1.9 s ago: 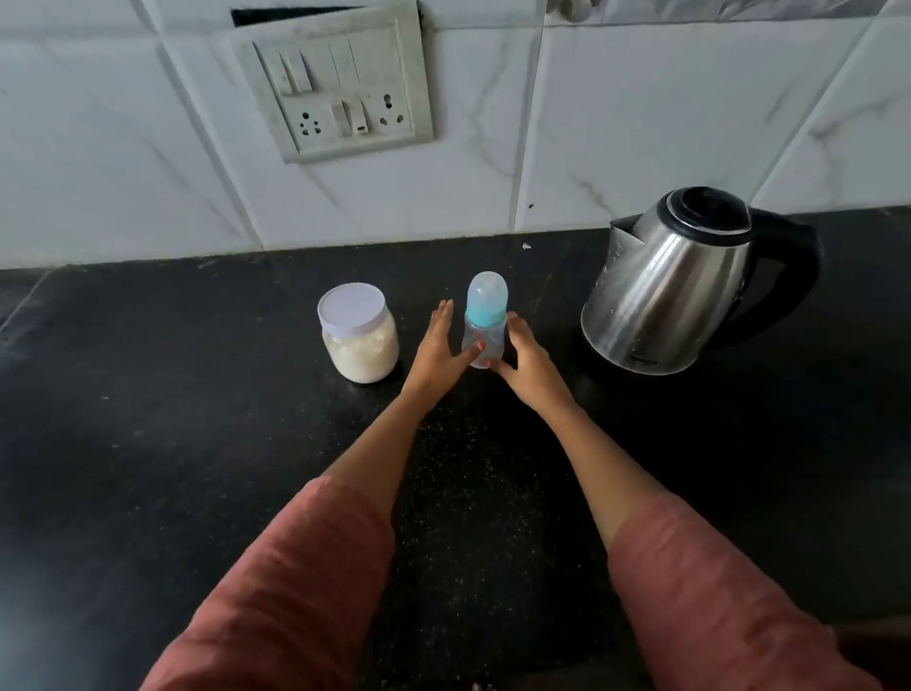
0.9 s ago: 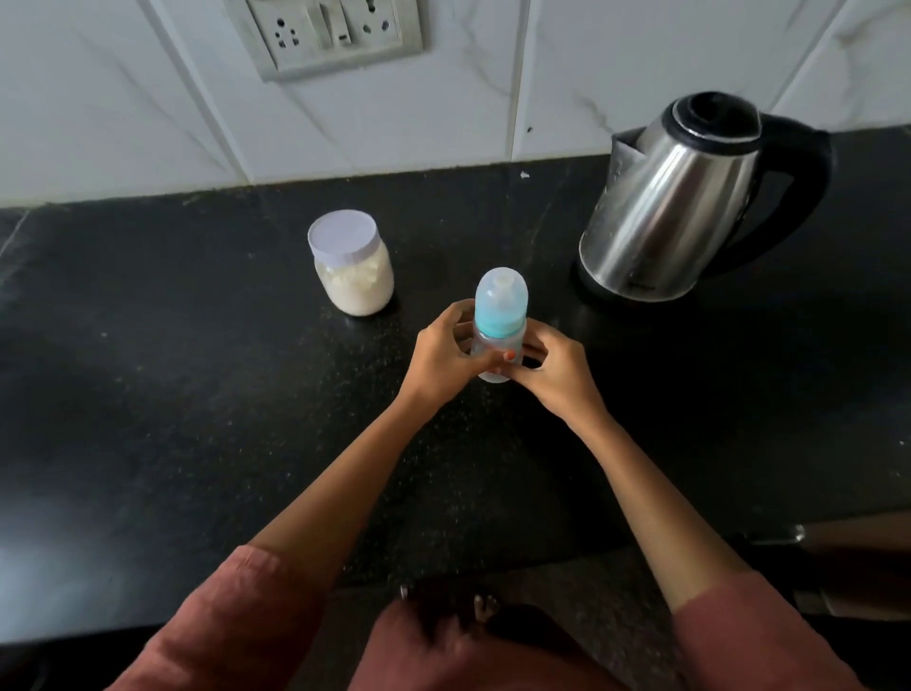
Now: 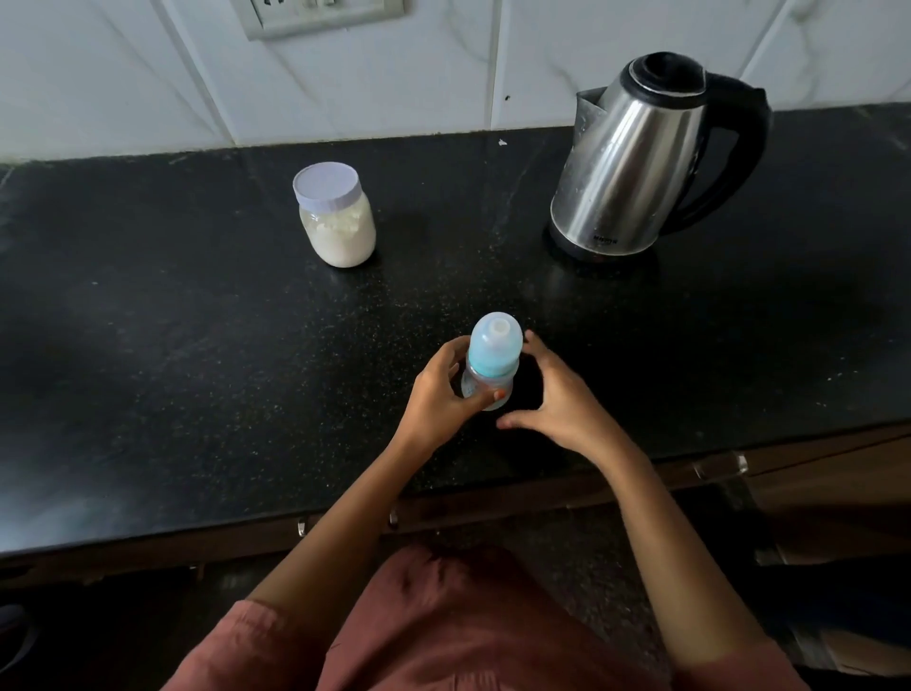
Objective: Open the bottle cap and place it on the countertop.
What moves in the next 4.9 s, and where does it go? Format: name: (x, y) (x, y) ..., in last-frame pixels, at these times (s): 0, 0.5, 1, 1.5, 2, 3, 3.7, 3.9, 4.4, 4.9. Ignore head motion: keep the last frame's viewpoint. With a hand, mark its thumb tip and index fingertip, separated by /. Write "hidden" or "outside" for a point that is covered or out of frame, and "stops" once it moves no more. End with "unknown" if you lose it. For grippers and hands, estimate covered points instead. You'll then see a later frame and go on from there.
clear baby bottle: (487, 388) (477, 384) (477, 382) (477, 382) (484, 382) (485, 383) (486, 383) (486, 382) (486, 381) (489, 366)
blue bottle cap with clear dome: (494, 346) (491, 342) (491, 341) (489, 345) (488, 357) (490, 344) (490, 348) (493, 343) (493, 343) (592, 312)
left hand: (498, 392)/(477, 337) (508, 388)/(490, 342) (508, 391)/(492, 344) (509, 391)/(492, 346) (507, 394)/(491, 351) (507, 394)/(489, 342) stops
right hand: (494, 419)/(517, 334) (463, 367)/(500, 306) (474, 370)/(488, 318) (472, 383)/(462, 314) (500, 377)/(463, 351) (481, 346)/(469, 309) (498, 368)/(455, 334) (474, 354)/(476, 308) (496, 361)/(467, 321) (582, 325)/(573, 275)

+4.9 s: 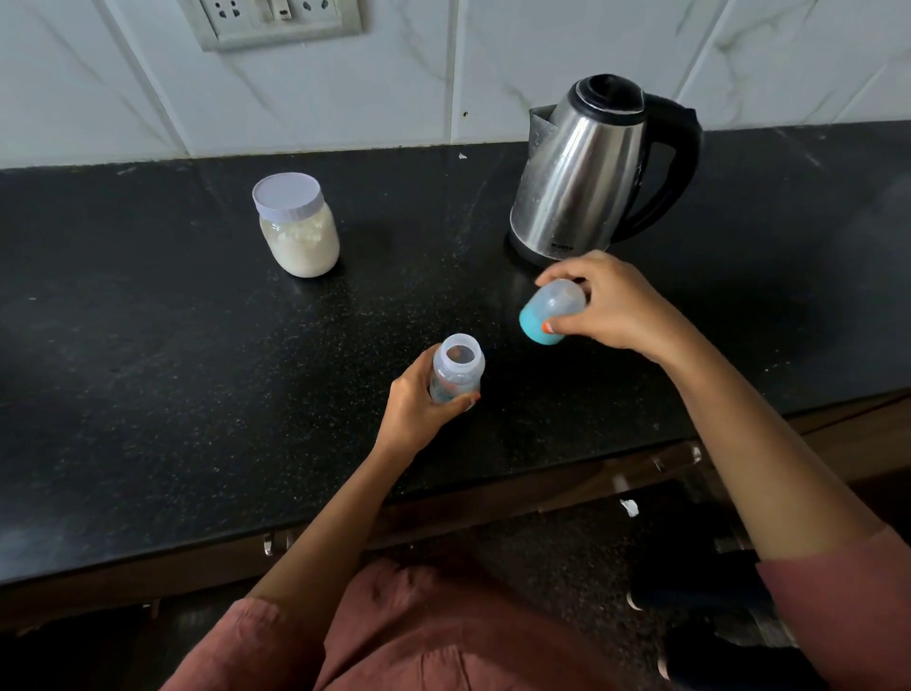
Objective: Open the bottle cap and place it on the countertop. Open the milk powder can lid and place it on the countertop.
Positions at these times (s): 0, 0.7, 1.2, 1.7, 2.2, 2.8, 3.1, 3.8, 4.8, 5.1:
blue bottle cap with clear dome: (551, 312) (582, 345) (562, 337) stops
clear milk powder jar: (300, 239) (300, 239) (300, 239) (300, 239) (303, 237) (286, 276) (280, 351) (289, 393) (277, 398) (277, 401)
lavender round jar lid: (288, 194) (288, 194) (288, 194) (288, 194) (292, 198) (268, 222) (258, 304) (268, 355) (238, 363) (243, 356)
left hand: (472, 400)/(452, 347) (476, 396)/(451, 343) (443, 398)/(403, 336) (292, 284)/(246, 247) (309, 253)/(276, 208) (286, 290)/(257, 227) (274, 376)/(247, 303) (292, 424)/(251, 345) (320, 406)/(248, 337) (322, 407)/(256, 339)
right hand: (542, 325)/(532, 278) (572, 359)/(580, 315) (514, 308)/(512, 291) (366, 243)/(367, 217) (306, 262)/(317, 198) (284, 304)/(296, 220) (268, 386)/(290, 291) (299, 425)/(305, 325) (234, 390)/(208, 334) (229, 395)/(246, 319)

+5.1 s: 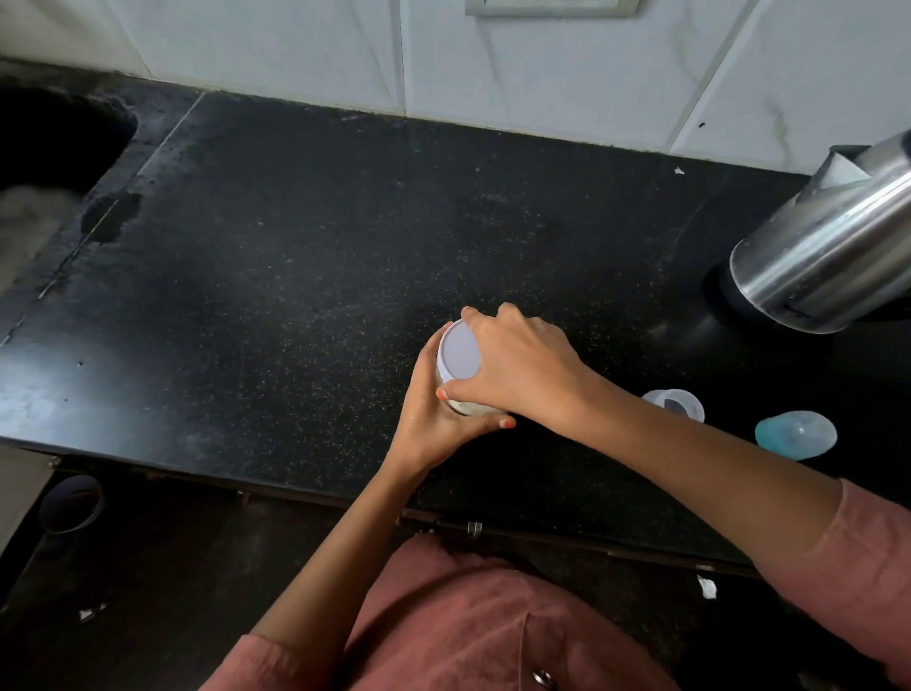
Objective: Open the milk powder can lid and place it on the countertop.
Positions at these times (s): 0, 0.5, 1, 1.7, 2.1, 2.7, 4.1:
clear milk powder jar: (468, 398) (465, 396) (474, 399) (464, 399) (465, 400) (465, 397) (481, 373)
lavender round jar lid: (467, 352) (471, 365) (471, 355) (472, 363) (465, 359) (470, 360) (497, 294)
right hand: (437, 382)/(463, 308) (490, 410)/(430, 353) (433, 368)/(480, 322) (474, 410)/(437, 333) (456, 388)/(446, 318) (472, 395)/(429, 330) (499, 281)/(493, 275)

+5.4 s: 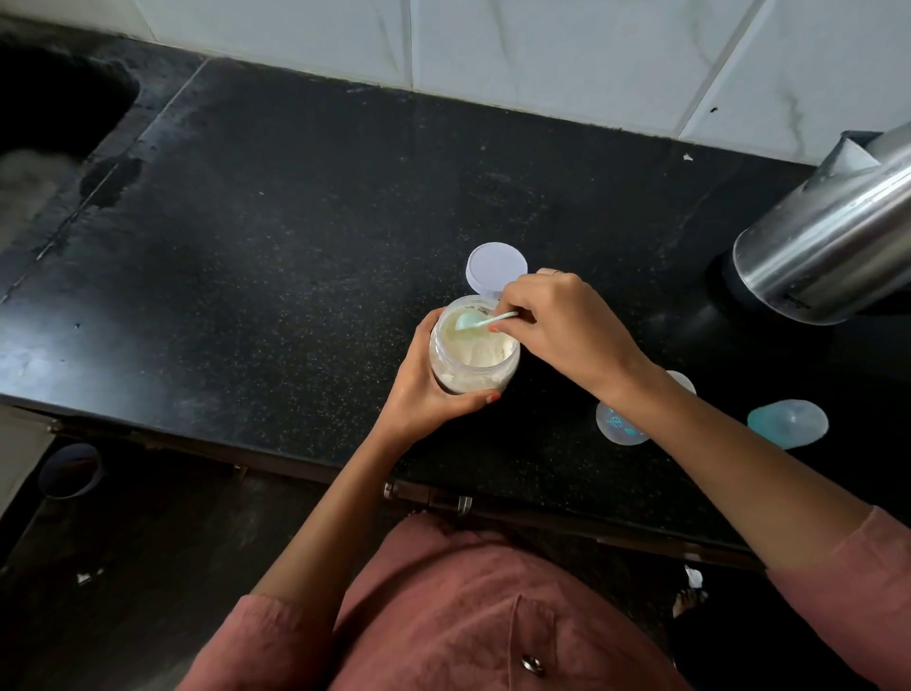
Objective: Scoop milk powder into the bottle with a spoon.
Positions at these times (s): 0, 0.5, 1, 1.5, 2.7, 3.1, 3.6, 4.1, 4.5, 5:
light green measuring spoon: (483, 321) (490, 339) (494, 352) (486, 355) (485, 336) (473, 353) (474, 358) (469, 357) (464, 351) (466, 348)
right hand: (486, 321)/(502, 317) (498, 314)/(498, 314) (482, 334)/(485, 337) (471, 340)/(496, 359) (501, 299)/(499, 323) (471, 323)/(468, 329) (464, 333)/(482, 347) (455, 333)/(463, 353) (458, 327)/(461, 343) (467, 319)/(473, 341)

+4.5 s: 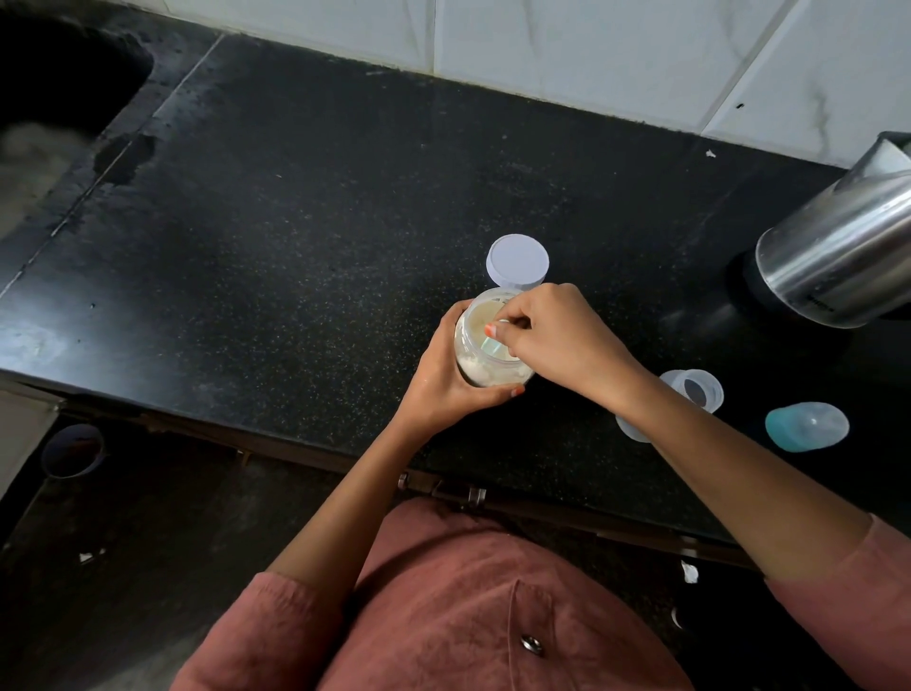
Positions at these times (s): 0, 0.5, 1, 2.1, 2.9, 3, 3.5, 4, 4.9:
light green measuring spoon: (491, 343) (493, 341) (493, 343) (514, 337) (499, 349) (496, 348) (480, 334) (520, 335) (550, 334)
left hand: (522, 385)/(492, 300) (522, 384)/(492, 298) (516, 386)/(490, 304) (522, 386)/(492, 302) (519, 386)/(489, 300) (518, 387)/(491, 302) (517, 389)/(488, 303) (522, 388)/(489, 303) (512, 394)/(456, 291)
right hand: (487, 319)/(489, 335) (497, 311)/(502, 333) (497, 315)/(495, 329) (542, 315)/(533, 335) (500, 323)/(511, 350) (494, 316)/(496, 334) (489, 300)/(491, 329) (551, 309)/(542, 329) (587, 326)/(580, 331)

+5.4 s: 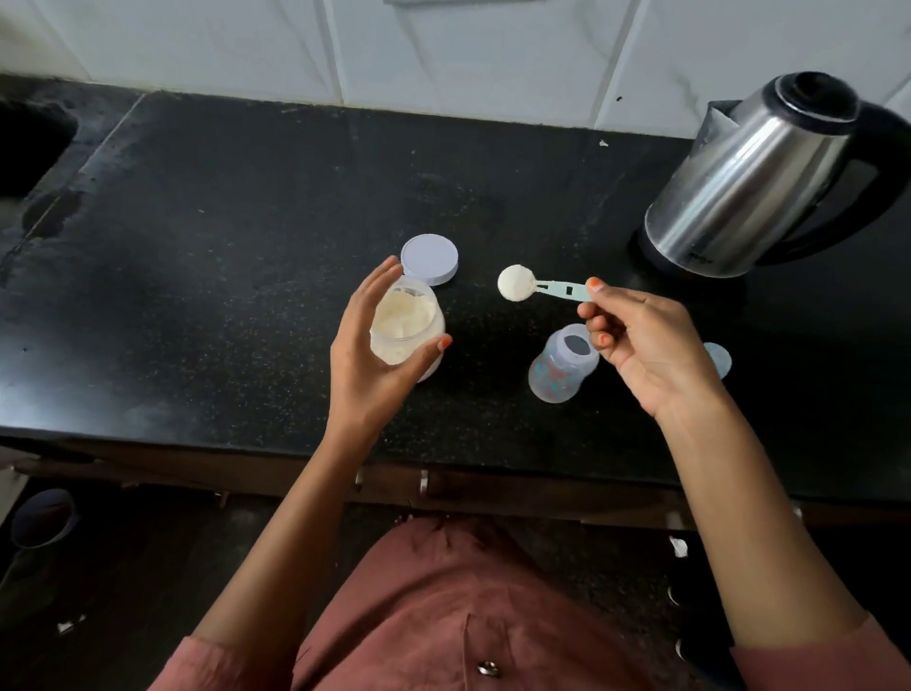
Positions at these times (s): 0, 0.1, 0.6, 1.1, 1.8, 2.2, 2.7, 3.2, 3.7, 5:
clear baby bottle: (564, 363) (564, 363) (564, 363) (552, 358) (381, 344) (353, 316) (352, 296) (345, 292) stops
light green measuring spoon: (545, 288) (571, 291) (622, 319) (609, 312) (457, 260) (410, 250) (394, 246) (377, 246) (376, 248) (380, 258)
left hand: (444, 334)/(397, 266) (470, 333)/(425, 266) (589, 394)/(542, 317) (574, 379)/(547, 325) (422, 356)/(376, 308) (395, 322)/(349, 277) (391, 306)/(350, 261) (388, 301)/(349, 254) (387, 304)/(352, 258) (385, 310)/(358, 261)
right hand: (583, 281)/(579, 289) (610, 286)/(606, 294) (659, 320)/(654, 325) (650, 308)/(645, 316) (499, 242)/(494, 255) (451, 232)/(442, 239) (431, 220)/(420, 235) (413, 230)/(403, 225) (414, 242)/(408, 235) (422, 258)/(419, 243)

